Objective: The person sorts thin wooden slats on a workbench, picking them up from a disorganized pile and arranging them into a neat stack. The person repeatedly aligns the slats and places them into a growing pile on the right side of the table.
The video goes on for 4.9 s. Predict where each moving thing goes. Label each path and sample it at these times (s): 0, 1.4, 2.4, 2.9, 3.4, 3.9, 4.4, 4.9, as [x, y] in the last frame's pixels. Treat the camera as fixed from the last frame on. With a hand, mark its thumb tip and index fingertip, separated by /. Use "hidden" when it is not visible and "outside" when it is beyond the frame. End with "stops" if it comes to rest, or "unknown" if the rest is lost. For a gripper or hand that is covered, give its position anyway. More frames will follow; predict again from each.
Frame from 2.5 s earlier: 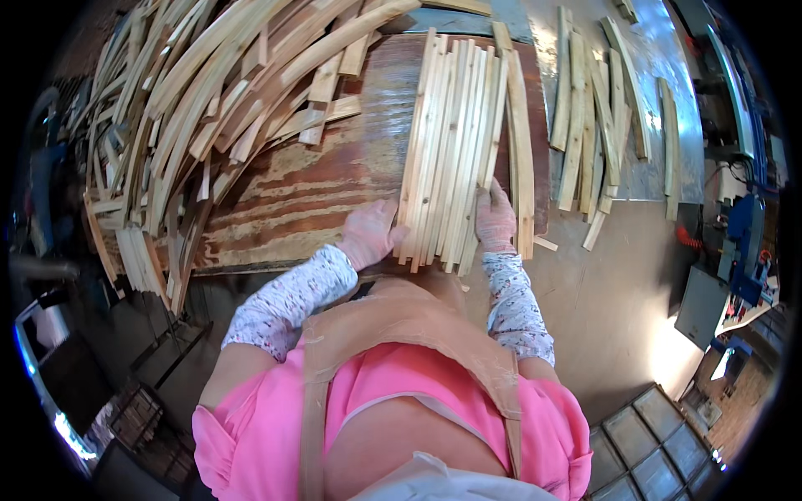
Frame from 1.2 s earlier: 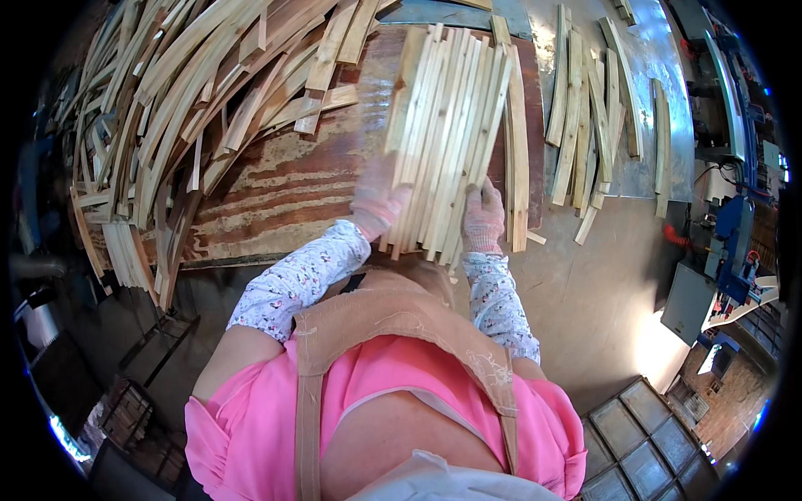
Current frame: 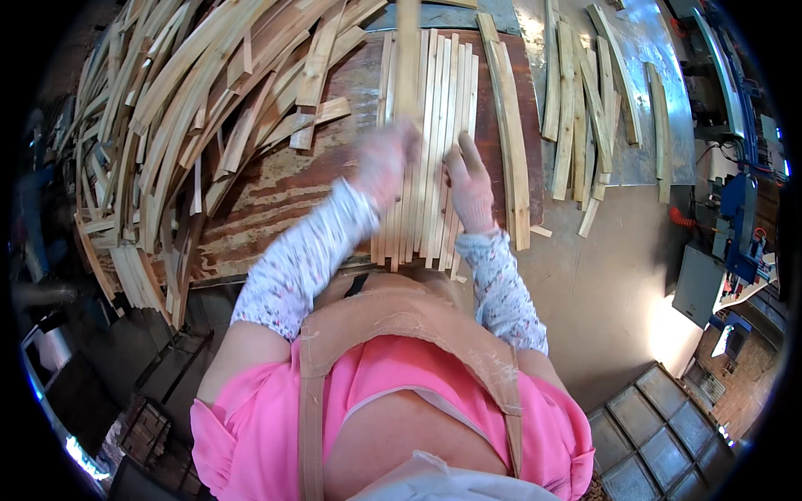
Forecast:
stack of aligned wooden slats: [430, 150] [430, 150] [430, 150] [430, 150] [430, 150] [430, 150] [408, 150] [402, 140]
tan wooden slat: [407, 81] [501, 135] [569, 84] stops
knotty wooden slat: hidden hidden [474, 151] [497, 167] [484, 172] hidden hidden hidden
long flat wooden slat: hidden hidden [327, 140] [298, 166] [298, 166] [298, 166] [319, 125] [600, 97]
pale wooden slat: hidden hidden hidden [353, 137] [353, 130] [429, 127] hidden hidden
left hand: [404, 118]/[412, 129] [265, 151]/[245, 126] [337, 173]/[328, 140] [346, 199]/[361, 171] [342, 227]/[333, 197] [402, 238]/[396, 209] [306, 211]/[285, 186] [473, 156]/[439, 107]
right hand: [452, 156]/[454, 143] [495, 177]/[497, 166] [471, 192]/[475, 172] [496, 181]/[499, 175] [480, 184]/[483, 179] [433, 162]/[440, 153] [449, 189]/[465, 180] [435, 191]/[463, 171]

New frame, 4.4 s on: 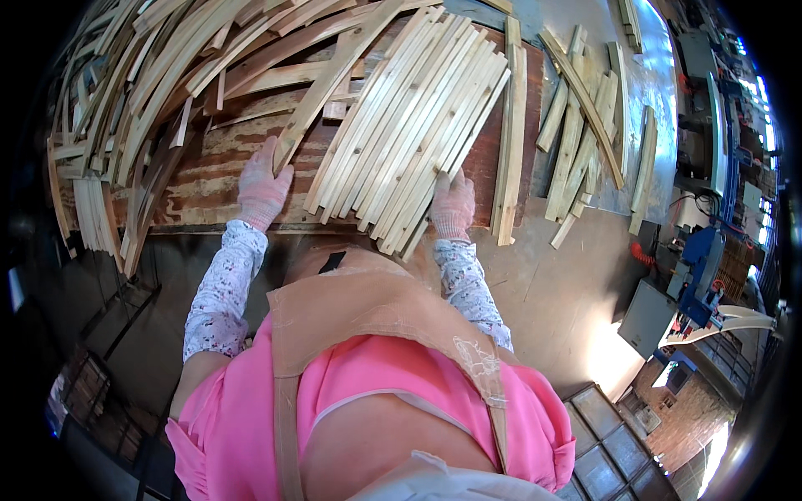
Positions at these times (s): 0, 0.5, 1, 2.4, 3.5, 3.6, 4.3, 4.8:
stack of aligned wooden slats: [407, 128] [404, 117] [437, 128] [436, 135] stops
long flat wooden slat: [328, 81] [589, 126] stops
narrow wooden slat: hidden hidden hidden [509, 154] [513, 138] [515, 140] [525, 123] [525, 123]
wide pale wooden slat: hidden hidden hidden hidden hidden hidden outside [364, 109]
left hand: [290, 169]/[272, 139] [480, 145]/[459, 91] [369, 158]/[365, 149] [277, 180]/[270, 176] [353, 230]/[337, 206] [359, 225]/[342, 200] [325, 73]/[317, 43] [302, 161]/[308, 128]
right hand: [438, 174]/[454, 169] [423, 174]/[452, 161] [471, 159]/[495, 156] [491, 172]/[499, 164] [509, 160]/[517, 153] [513, 156]/[521, 148] [491, 135]/[510, 120] [358, 116]/[368, 113]

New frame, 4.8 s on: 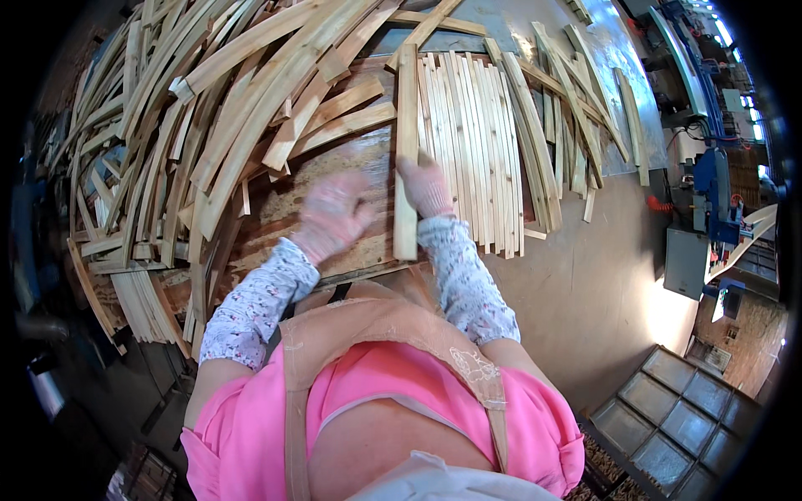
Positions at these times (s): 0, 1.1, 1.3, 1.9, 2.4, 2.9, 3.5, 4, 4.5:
stack of aligned wooden slats: [470, 148] [470, 148] [470, 148] [470, 148] [471, 166] [443, 152] [446, 164] [534, 2] [455, 171]
wide pale wooden slat: [406, 150] [527, 124] [529, 130] [529, 158] [528, 137] stops
left hand: [371, 206]/[367, 176] [421, 266]/[407, 226] [428, 239]/[407, 208] [423, 221]/[390, 193] [421, 213]/[388, 188] [395, 192]/[374, 170] [407, 149]/[394, 131] [459, 22]/outside [394, 173]/[391, 151]
right hand: [404, 157]/[407, 153] [542, 151]/[546, 142] [536, 152]/[539, 145] [519, 152]/[522, 145] [515, 205]/[527, 192] [478, 160]/[495, 158] [482, 148]/[489, 131] [572, 63]/[579, 44] [518, 207]/[520, 188]

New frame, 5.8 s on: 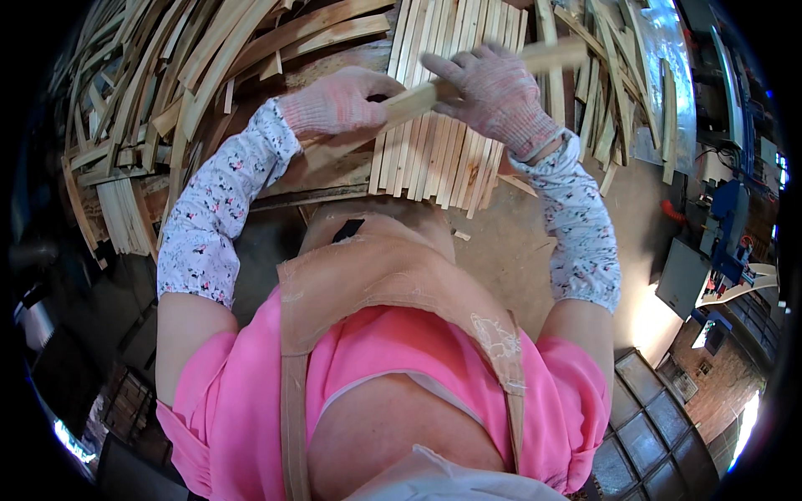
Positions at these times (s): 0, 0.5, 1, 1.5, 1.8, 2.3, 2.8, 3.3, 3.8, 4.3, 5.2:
stack of aligned wooden slats: [449, 106] [449, 106] [449, 106] [449, 106] [449, 106] [449, 106] [449, 106] [449, 106] [449, 106] [449, 106] [443, 89]
small bunch of wooden slats: [543, 95] [543, 95] [543, 95] [543, 95] [543, 95] [543, 95] [543, 95] [538, 87] [540, 74] [549, 94] [503, 78]
flat wooden slat: [420, 100] [474, 68] [105, 255] [131, 268] [130, 244] hidden hidden hidden hidden hidden hidden
left hand: [384, 115]/[398, 94] [390, 117]/[386, 97] [142, 264]/[141, 263] [145, 268]/[150, 272] [141, 247]/[145, 249] [198, 260]/[197, 258] [245, 239]/[248, 230] [332, 166]/[332, 153] [370, 132]/[368, 119] [377, 105]/[358, 85] [409, 105]/[394, 87]
right hand: [444, 105]/[434, 64] [485, 113]/[479, 103] [250, 205]/[235, 184] [211, 216]/[216, 207] [237, 227]/[247, 221] [246, 253]/[259, 243] [504, 127]/[535, 119] [548, 105]/[561, 110] [529, 104]/[550, 104] [535, 123]/[566, 115] [478, 125]/[519, 119]

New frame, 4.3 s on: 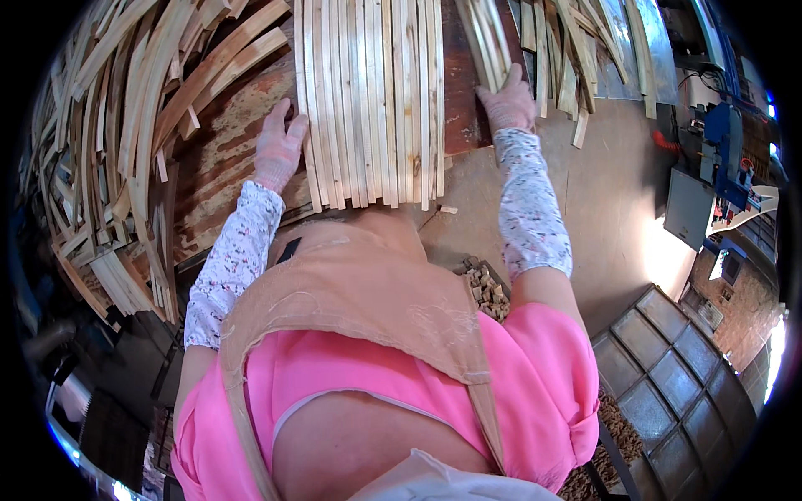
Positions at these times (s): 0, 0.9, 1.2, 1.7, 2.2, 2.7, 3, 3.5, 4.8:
stack of aligned wooden slats: [372, 100] [361, 83] [419, 76] [393, 73] stops
small bunch of wooden slats: [489, 53] [424, 50] [480, 44] [482, 59] [471, 66] stops
light wooden slat: hidden hidden hidden [201, 12] [338, 47] hidden hidden hidden hidden
light wooden slat: hidden hidden hidden hidden [176, 29] [239, 15] [363, 48] hidden hidden
pair of pale wooden slats: hidden hidden hidden outside outside outside outside [225, 2] [349, 59]
left hand: [302, 119]/[282, 103] [336, 108]/[320, 92] [390, 113]/[374, 94] [170, 119]/[149, 105] [228, 96]/[210, 66] [239, 144]/[238, 118] [156, 37]/[148, 4] [188, 106]/[206, 105] [221, 147]/[188, 117]
right hand: [482, 87]/[517, 71] [411, 110]/[458, 89] [463, 106]/[506, 84] [490, 74]/[517, 67] [323, 52]/[333, 45] [303, 60]/[324, 43] [354, 79]/[377, 62] [287, 38]/[286, 37] [344, 104]/[365, 81]

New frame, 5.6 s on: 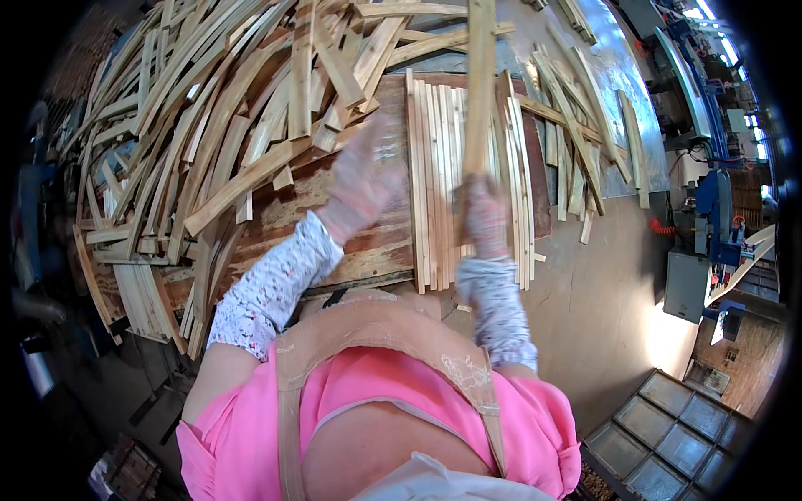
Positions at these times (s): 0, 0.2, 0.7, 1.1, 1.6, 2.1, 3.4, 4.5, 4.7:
yellowish wooden slat: [479, 100] [577, 111] [583, 148] stops
tan wooden slat: hidden hidden [374, 115] [408, 180] hidden hidden hidden hidden hidden
yellowish wooden slat: hidden hidden [318, 93] [332, 67] [380, 165] [409, 165] hidden hidden hidden
flat wooden slat: hidden hidden hidden hidden hidden [371, 60] [422, 195] hidden hidden
long pale wooden slat: hidden hidden hidden hidden hidden hidden [401, 168] [393, 194] [404, 192]
left hand: [399, 165]/[367, 116] [364, 84]/[340, 73] [415, 182]/[415, 180] [345, 163]/[334, 129] [364, 206]/[363, 171] [352, 120]/[347, 93] [345, 268]/[348, 242] [396, 261]/[375, 237] [408, 260]/[394, 226]
right hand: [466, 177]/[463, 173] [574, 168]/[574, 167] [412, 126]/[404, 121] [403, 191]/[413, 174] [388, 173]/[397, 160] [404, 208]/[421, 188] [447, 203]/[411, 192] [504, 216]/[535, 195] [504, 214]/[536, 195]

